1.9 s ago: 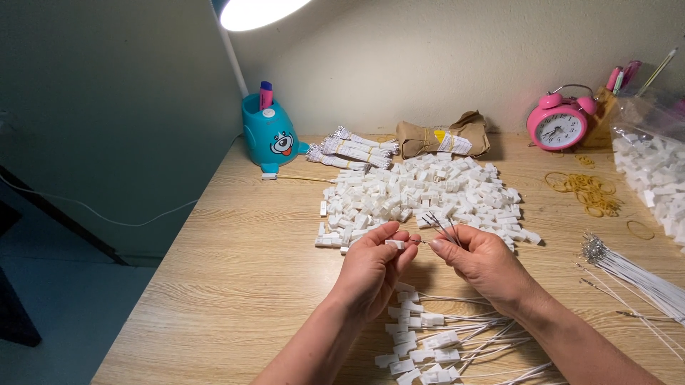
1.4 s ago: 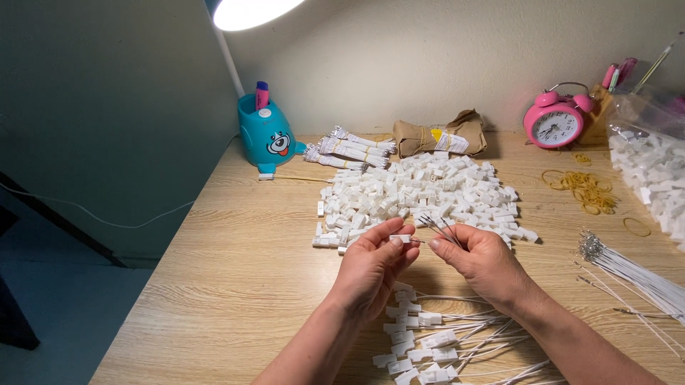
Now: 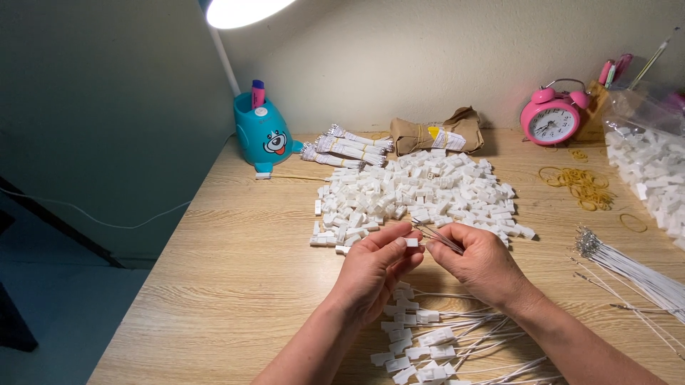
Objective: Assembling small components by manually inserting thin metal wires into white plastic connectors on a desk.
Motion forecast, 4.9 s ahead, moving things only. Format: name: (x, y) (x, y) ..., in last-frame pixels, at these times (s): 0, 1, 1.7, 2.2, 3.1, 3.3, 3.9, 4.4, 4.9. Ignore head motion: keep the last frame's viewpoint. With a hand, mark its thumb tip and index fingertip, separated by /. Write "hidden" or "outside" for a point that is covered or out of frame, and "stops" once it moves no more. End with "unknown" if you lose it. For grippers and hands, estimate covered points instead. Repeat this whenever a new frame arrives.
white plastic connector: (409, 243) (398, 284) (414, 312) stops
small bunch of thin wires: (441, 238) (456, 216) (442, 218) (439, 227) (450, 229) (450, 230) (450, 233) (448, 236) (443, 243)
left hand: (408, 241)/(411, 226) (398, 267)/(410, 260) (362, 255)/(363, 238) (369, 257)/(366, 254) (402, 250)/(409, 233) (401, 252)/(404, 222) (405, 253)/(403, 223) (413, 253)/(410, 228) (416, 259)/(414, 237)
right hand: (431, 244)/(432, 255) (444, 219)/(437, 232) (443, 225)/(438, 236) (435, 235)/(435, 244) (433, 241)/(435, 243) (431, 243)/(435, 244) (429, 246)/(433, 248) (430, 248)/(432, 252) (427, 252)/(427, 258)

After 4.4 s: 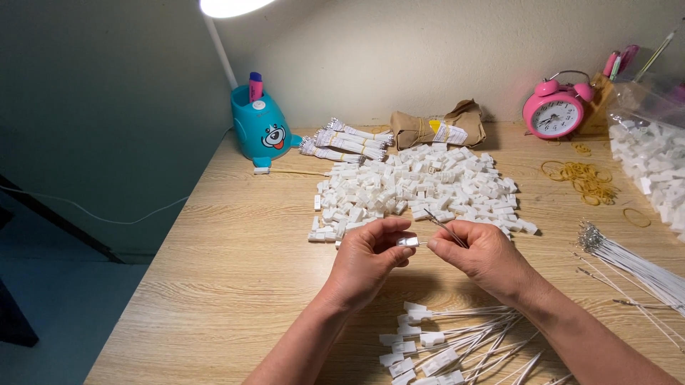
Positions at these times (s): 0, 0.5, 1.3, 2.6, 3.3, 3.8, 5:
white plastic connector: (407, 241) (410, 245) (417, 296) stops
white plastic connector: hidden hidden hidden hidden (376, 239) (378, 241) (404, 240)
small bunch of thin wires: (448, 231) (444, 239) (437, 213) (422, 234) (423, 234) (431, 216) (454, 219)
thin white wire: (424, 243) (422, 248) (459, 292) stops
left hand: (413, 249)/(410, 223) (416, 255)/(415, 232) (351, 235)/(352, 217) (396, 224)/(407, 218) (397, 228)/(397, 224) (400, 227)/(401, 228) (403, 242)/(410, 231)
right hand: (431, 244)/(432, 248) (427, 248)/(428, 253) (443, 219)/(443, 236) (424, 241)/(440, 260) (428, 239)/(425, 238) (431, 232)/(430, 226) (437, 240)/(442, 242)

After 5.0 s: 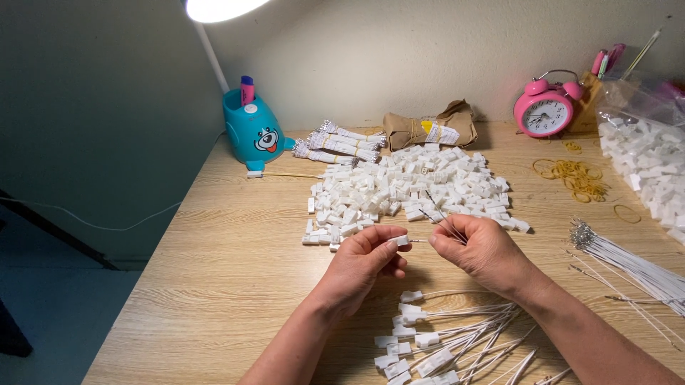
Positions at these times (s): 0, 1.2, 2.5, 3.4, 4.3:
white plastic connector: (398, 241) (411, 248) (405, 294) stops
small bunch of thin wires: (446, 219) (438, 234) (434, 207) (416, 236) (430, 224)
thin white wire: (422, 241) (421, 249) (444, 287) stops
left hand: (396, 243)/(404, 232) (410, 250)/(408, 240) (369, 207)/(372, 210) (404, 227)/(408, 224) (401, 236)/(401, 215)
right hand: (430, 241)/(435, 243) (424, 249)/(424, 250) (443, 213)/(439, 226) (423, 240)/(421, 249) (436, 225)/(436, 227)

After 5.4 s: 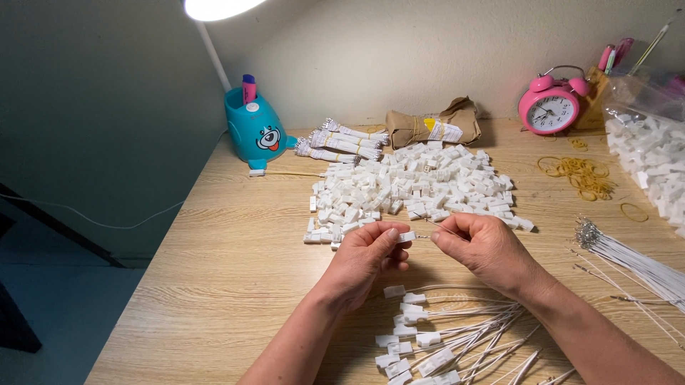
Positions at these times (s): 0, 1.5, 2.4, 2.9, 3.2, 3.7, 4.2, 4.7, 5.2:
white plastic connector: (405, 236) (385, 280) stops
white plastic connector: hidden hidden hidden (378, 214) (387, 224) (392, 227) (397, 231) (404, 237) (403, 237)
thin white wire: (427, 236) (440, 288) stops
thin white wire: hidden (459, 194) (426, 244) (428, 229) (427, 227) (428, 232) (432, 229) (433, 236) (428, 238)
left hand: (396, 230)/(407, 228) (383, 236)/(386, 232) (372, 239)/(367, 233) (380, 211)/(377, 207) (381, 219)/(389, 208) (386, 223)/(390, 213) (395, 236)/(399, 217) (399, 238)/(407, 220) (399, 240)/(401, 222)
right hand: (434, 241)/(438, 246) (455, 205)/(448, 218) (435, 247)/(436, 257) (435, 233)/(427, 235) (435, 229)/(429, 228) (434, 228)/(428, 234) (441, 228)/(439, 239) (438, 237)/(442, 246) (436, 238)/(435, 245)

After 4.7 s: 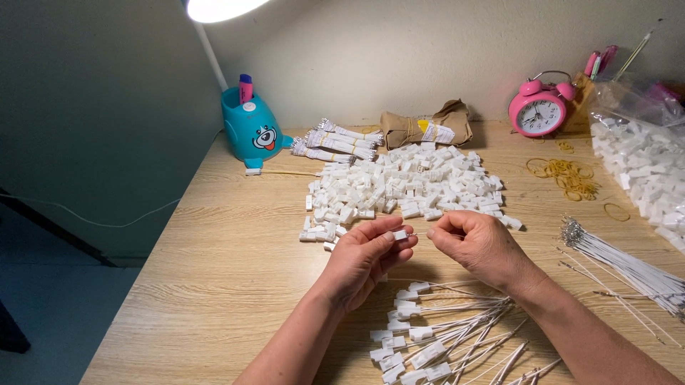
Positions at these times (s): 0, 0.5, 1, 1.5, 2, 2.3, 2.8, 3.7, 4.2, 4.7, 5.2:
white plastic connector: (398, 235) (398, 234) (403, 238) (405, 239) (403, 260) hidden hidden (422, 297) (422, 297) hidden hidden
thin white wire: (426, 234) (421, 236) (419, 239) (417, 240) (458, 277) (466, 280) (466, 290) (466, 290) (466, 290) (466, 290) hidden
small bunch of thin wires: hidden hidden hidden hidden hidden hidden hidden (582, 253) (572, 262) (584, 223) (402, 253)
left hand: (393, 236)/(401, 218) (393, 237)/(395, 220) (397, 239)/(393, 223) (399, 239)/(396, 224) (403, 262)/(413, 253) (399, 271)/(412, 269) (421, 290)/(413, 296) (416, 283)/(413, 285) (416, 282)/(413, 283) (411, 233)/(419, 222) (380, 211)/(408, 206)
right hand: (431, 235)/(435, 244) (429, 236)/(428, 242) (426, 240)/(425, 243) (421, 240)/(421, 243) (481, 217)/(477, 211) (591, 241)/(597, 237) (593, 246)/(603, 236) (577, 272)/(587, 252) (599, 286)/(596, 290) (584, 239)/(592, 243) (403, 259)/(417, 268)

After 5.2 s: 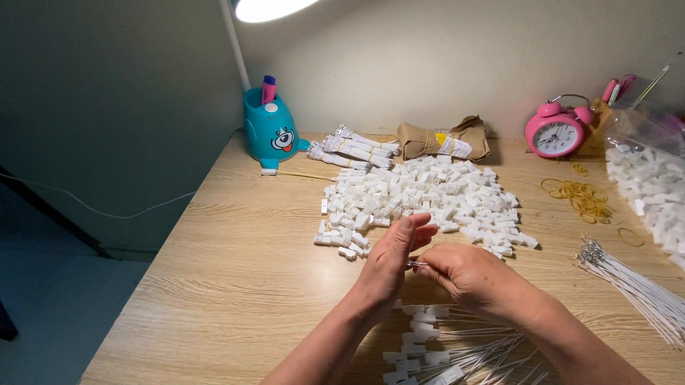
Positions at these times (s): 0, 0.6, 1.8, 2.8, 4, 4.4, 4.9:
small bunch of thin wires: (420, 264) (436, 244) (443, 240) (448, 244) (453, 227) (453, 223) (451, 231)
left hand: (406, 221)/(429, 217) (424, 246)/(425, 245) (424, 246)/(428, 252) (429, 252)/(427, 255) (371, 237)/(371, 232) (403, 237)/(408, 230) (404, 234)/(407, 213)
right hand: (421, 270)/(433, 281) (439, 251)/(432, 261) (438, 246)/(441, 267) (443, 254)/(440, 262) (450, 237)/(454, 251) (446, 228)/(445, 247) (441, 238)/(441, 251)

